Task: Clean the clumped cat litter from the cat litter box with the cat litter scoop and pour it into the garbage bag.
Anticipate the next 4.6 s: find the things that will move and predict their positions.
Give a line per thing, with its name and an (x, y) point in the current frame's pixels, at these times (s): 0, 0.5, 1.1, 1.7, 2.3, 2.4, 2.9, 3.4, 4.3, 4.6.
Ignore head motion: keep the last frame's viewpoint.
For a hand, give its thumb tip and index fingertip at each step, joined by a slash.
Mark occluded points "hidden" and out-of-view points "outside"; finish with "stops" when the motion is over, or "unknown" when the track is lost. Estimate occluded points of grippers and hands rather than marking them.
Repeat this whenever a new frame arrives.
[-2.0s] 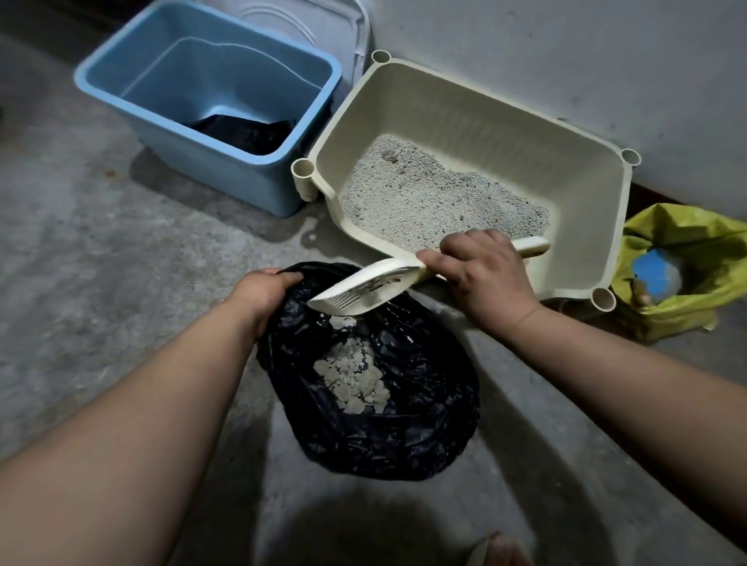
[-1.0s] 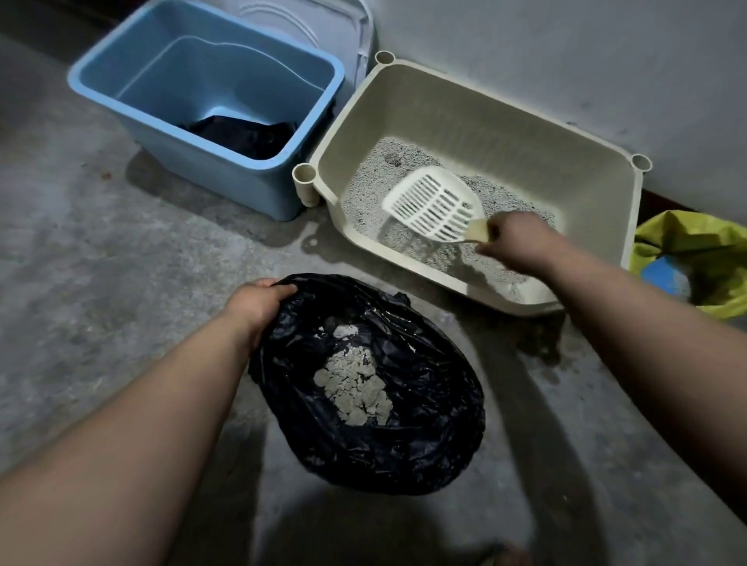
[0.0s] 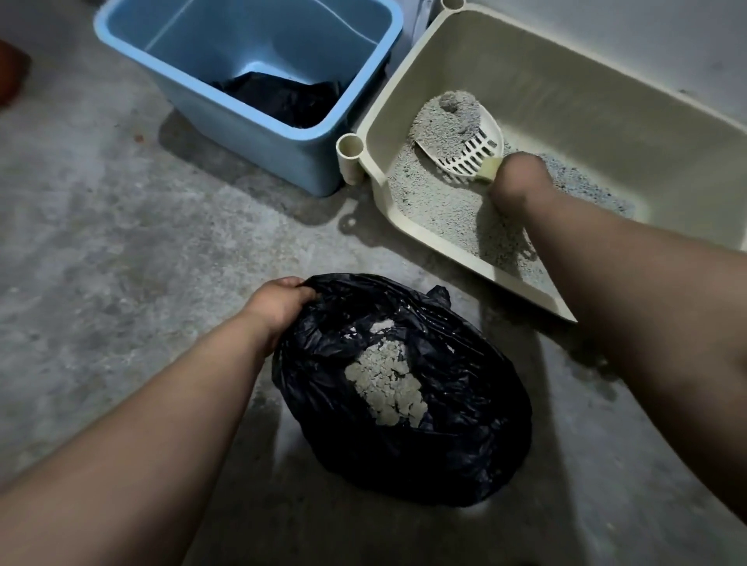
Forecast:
white slotted litter scoop: (466, 145) (471, 125) (509, 179) (512, 197) (427, 304) (424, 333) (415, 303) (497, 192) (469, 128) (473, 135)
black garbage bag: (402, 389) (407, 390) (410, 389) (416, 392) (412, 391) (411, 391) (411, 392) (413, 386) (422, 385) (426, 387)
small round litter clump: (449, 104) (451, 71) (454, 126) (454, 126) (454, 126) (454, 126) (454, 126) (454, 126) (447, 97) (463, 107)
left hand: (319, 296)/(327, 292) (333, 294)/(338, 292) (347, 281)/(348, 282) (356, 278)/(358, 279) (345, 269)/(350, 269) (343, 270)/(348, 272) (345, 270)/(348, 272) (354, 268)/(358, 269) (362, 277)/(369, 278) (367, 276)/(375, 275)
right hand: (493, 183)/(497, 183) (504, 174)/(493, 172) (548, 230)/(564, 228) (563, 251)/(559, 237) (504, 307)/(495, 288) (497, 315)/(493, 314) (487, 320)/(473, 286) (561, 218)/(557, 220) (529, 136)/(521, 138) (523, 162)/(514, 151)

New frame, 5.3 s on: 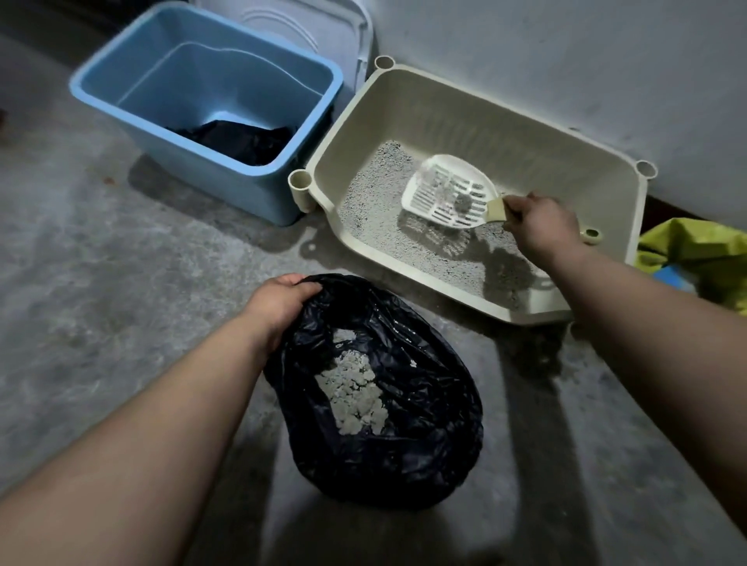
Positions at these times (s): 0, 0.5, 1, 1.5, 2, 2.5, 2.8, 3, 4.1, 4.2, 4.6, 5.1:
white slotted litter scoop: (455, 194) (421, 257) (376, 308) (459, 220) (482, 248) (414, 224) (433, 207) (443, 204) (454, 215) (479, 206) (549, 233) (538, 233)
small round litter clump: (462, 203) (433, 260) (402, 383) stops
right hand: (505, 216)/(500, 206) (489, 271)/(477, 240) (436, 314)/(433, 277) (526, 229)/(519, 225) (525, 254)/(527, 251) (443, 256)/(447, 246) (473, 247)/(467, 236) (485, 243)/(483, 234) (520, 247)/(507, 243) (542, 236)/(525, 234) (596, 202)/(600, 209) (558, 197)/(568, 198)

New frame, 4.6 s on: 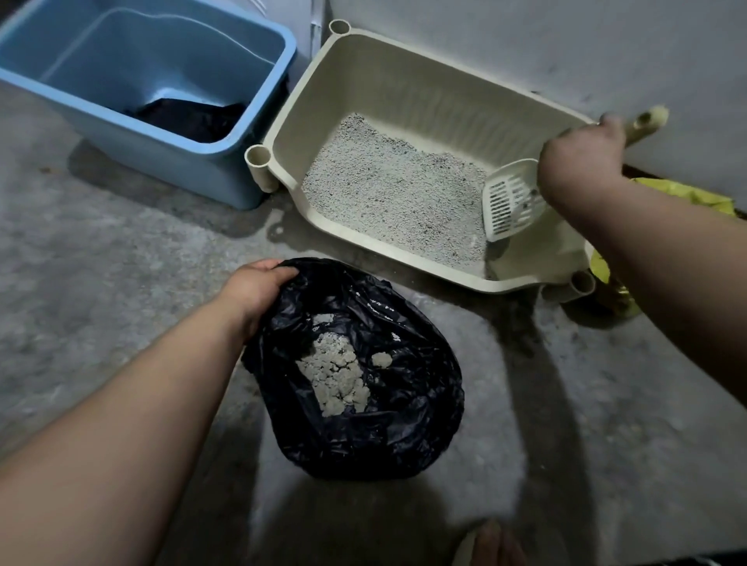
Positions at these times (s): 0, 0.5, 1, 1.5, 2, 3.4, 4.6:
white slotted litter scoop: (516, 200) (505, 201) (519, 206) (510, 198) (474, 191) (409, 156) (344, 292)
left hand: (298, 269)/(300, 262) (305, 275)/(305, 270) (307, 278)/(305, 272) (312, 277)/(310, 271) (314, 280)/(315, 277) (292, 275)/(292, 274) (276, 275)/(279, 277)
right hand: (559, 166)/(563, 172) (523, 163)/(533, 162) (539, 164)/(550, 159) (551, 169)/(552, 164) (506, 195)/(509, 192) (467, 182)/(450, 164) (407, 291)/(397, 264)

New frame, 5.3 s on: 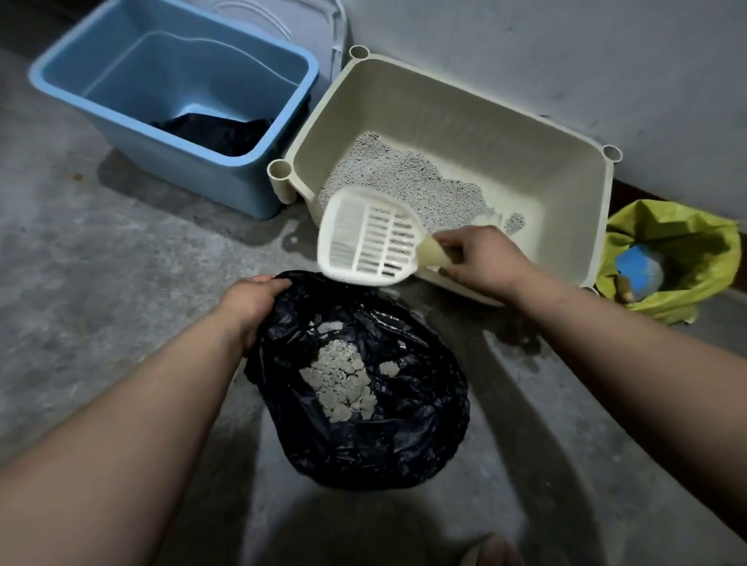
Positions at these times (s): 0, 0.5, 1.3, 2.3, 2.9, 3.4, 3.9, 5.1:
white slotted litter scoop: (376, 238) (480, 241) (427, 213) (432, 211) (351, 301) (357, 272) (493, 236) (428, 207)
black garbage bag: (358, 380) (363, 379) (364, 380) (363, 380) (352, 384) stops
left hand: (292, 282)/(294, 283) (306, 286)/(308, 287) (309, 285)/(309, 281) (305, 284)/(309, 283) (282, 291)/(286, 288) (271, 309)/(277, 317) (279, 306)/(287, 313) (303, 288)/(299, 311)
right hand: (441, 268)/(425, 242) (511, 236)/(535, 224) (484, 246)/(486, 246) (499, 243)/(499, 245) (410, 282)/(411, 267) (420, 283)/(412, 262) (536, 235)/(549, 226) (482, 248)/(487, 245)

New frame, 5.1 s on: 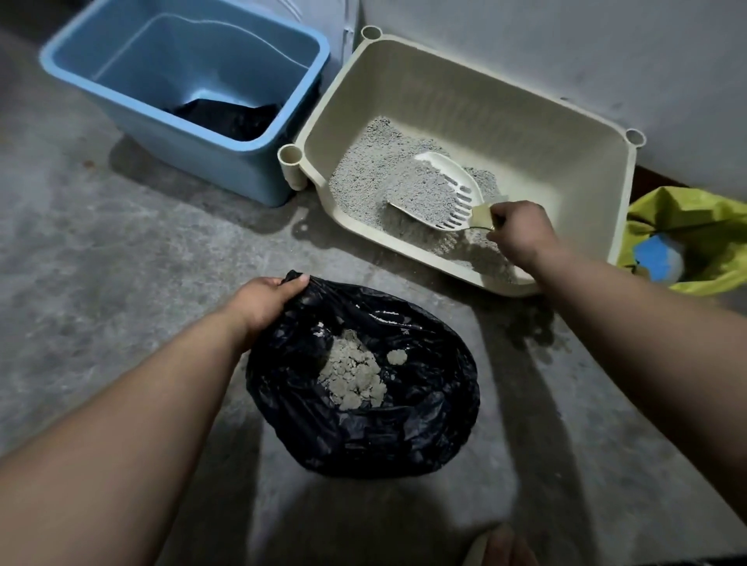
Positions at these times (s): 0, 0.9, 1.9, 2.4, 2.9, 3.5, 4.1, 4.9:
white slotted litter scoop: (441, 194) (442, 195) (451, 182) (465, 194) (411, 167) (433, 154) (454, 174) (479, 227)
left hand: (313, 276)/(309, 298) (314, 275)/(309, 296) (310, 285)/(313, 301) (311, 291)/(310, 306) (317, 281)/(315, 295) (321, 280)/(315, 294) stops
right hand: (495, 236)/(501, 233) (506, 230)/(501, 225) (506, 220)/(503, 214) (511, 211)/(512, 213) (434, 208)/(439, 206) (467, 207)/(464, 183) (501, 220)/(503, 220) (510, 232)/(537, 230)

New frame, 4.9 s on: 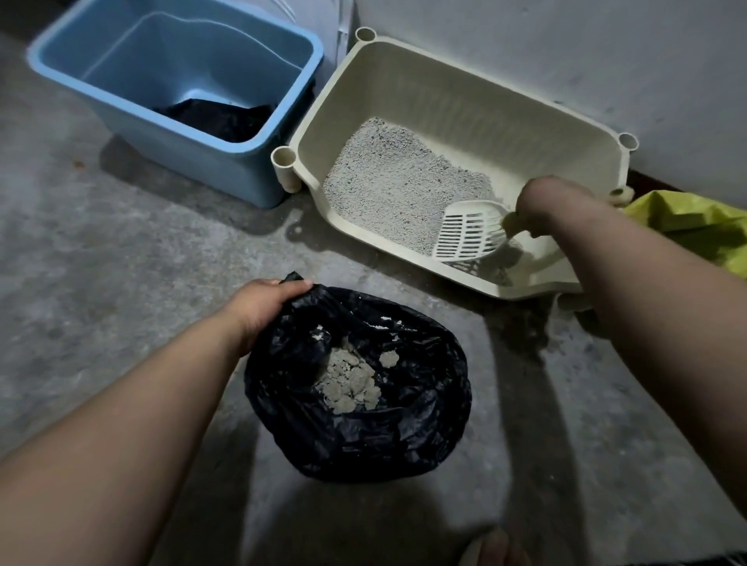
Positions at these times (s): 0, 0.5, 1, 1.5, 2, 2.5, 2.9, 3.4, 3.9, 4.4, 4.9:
white slotted litter scoop: (474, 230) (389, 213) (432, 178) (445, 172) (463, 171) (451, 181) (430, 186) (368, 312) (371, 295) (433, 167) (434, 176)
left hand: (317, 283)/(306, 293) (309, 288)/(303, 302) (329, 282)/(317, 292) (334, 284)/(326, 297) (332, 283)/(325, 294) (333, 282)/(327, 294) (326, 276)/(321, 289) (312, 271)/(317, 283) (310, 288)/(314, 286) (321, 288)/(319, 289) (320, 281)/(316, 284)
right hand: (505, 235)/(531, 234) (421, 241)/(421, 239) (469, 229)/(472, 202) (487, 227)/(485, 205) (498, 229)/(496, 220) (504, 223)/(500, 218) (489, 221)/(483, 199) (428, 287)/(416, 275) (434, 286)/(429, 272) (481, 218)/(478, 202) (477, 176)/(480, 175)

